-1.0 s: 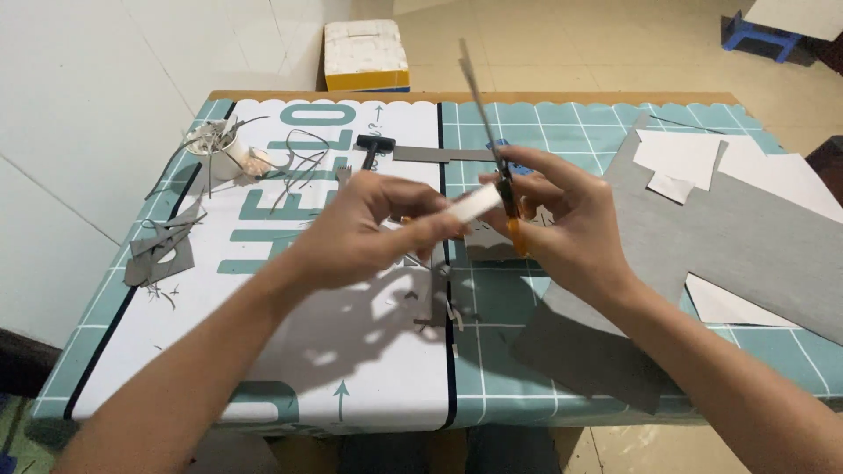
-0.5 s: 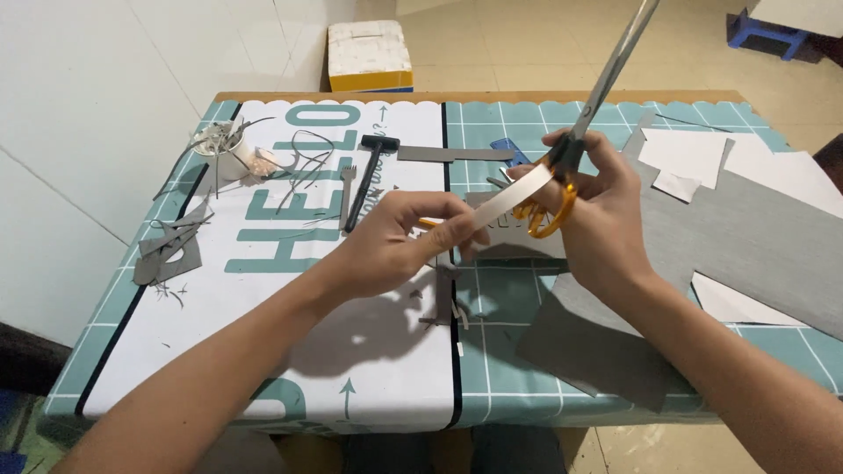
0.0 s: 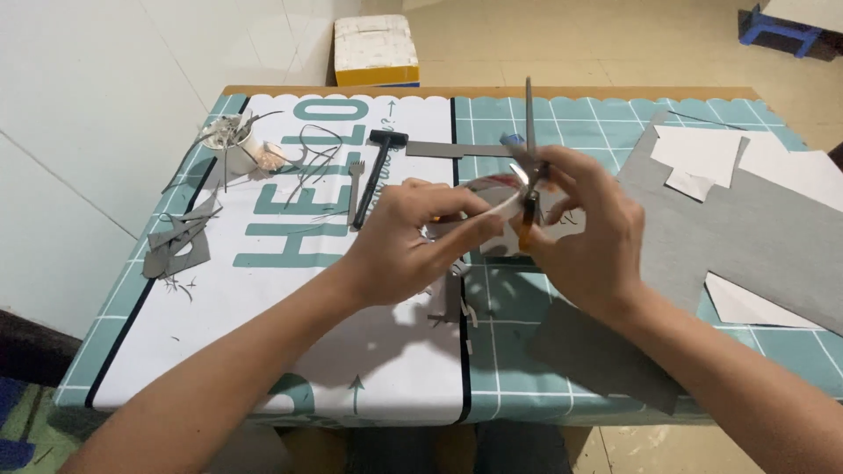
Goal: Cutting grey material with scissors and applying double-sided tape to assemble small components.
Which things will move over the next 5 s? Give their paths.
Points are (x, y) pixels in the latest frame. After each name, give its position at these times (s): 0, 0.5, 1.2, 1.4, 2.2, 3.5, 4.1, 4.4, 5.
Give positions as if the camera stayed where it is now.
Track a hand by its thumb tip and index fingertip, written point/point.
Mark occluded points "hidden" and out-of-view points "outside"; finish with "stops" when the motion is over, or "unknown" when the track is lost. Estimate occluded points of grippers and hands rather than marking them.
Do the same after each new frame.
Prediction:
orange-handled scissors: (531, 178) (604, 153) (576, 204) (617, 165) (603, 174) (555, 193) (570, 168) (569, 157) (538, 177)
white double-sided tape roll: (490, 201) (518, 211) (496, 216) (516, 215) (511, 219) (504, 217) (512, 207) (490, 183) (428, 176)
left hand: (499, 227)/(504, 235) (488, 238)/(510, 228) (491, 248)/(503, 246) (486, 251)/(512, 223) (485, 253)/(490, 241) (478, 242)/(487, 231) (480, 235)/(492, 158) (475, 238)/(486, 163) (433, 205)/(433, 140)
right hand: (525, 206)/(541, 156) (523, 187)/(567, 163) (518, 221)/(544, 201) (533, 205)/(570, 173) (528, 215)/(564, 186) (540, 217)/(537, 181) (527, 201)/(528, 173) (533, 208)/(548, 151) (542, 222)/(548, 177)

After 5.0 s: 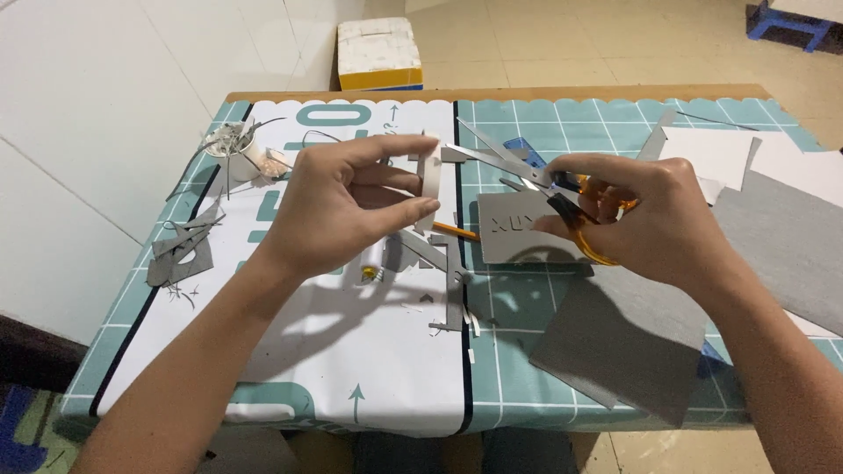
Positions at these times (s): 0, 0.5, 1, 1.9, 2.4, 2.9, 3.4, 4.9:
orange-handled scissors: (543, 182) (539, 196) (532, 201) (521, 218) (528, 184) (548, 177) (545, 183) (508, 236)
white double-sided tape roll: (429, 184) (425, 185) (426, 189) (435, 207) (418, 220) (322, 232) (323, 233) hidden
left hand: (435, 213)/(435, 147) (431, 215)/(434, 169) (433, 219)/(436, 173) (442, 237)/(451, 198) (428, 239)/(427, 159) (342, 240)/(352, 185) (370, 205)/(343, 149) (431, 223)/(440, 199)
right hand: (548, 227)/(553, 181) (555, 242)/(553, 191) (551, 240)/(548, 196) (540, 250)/(526, 197) (538, 244)/(542, 177) (549, 221)/(559, 177) (550, 221)/(553, 189) (525, 290)/(501, 234)

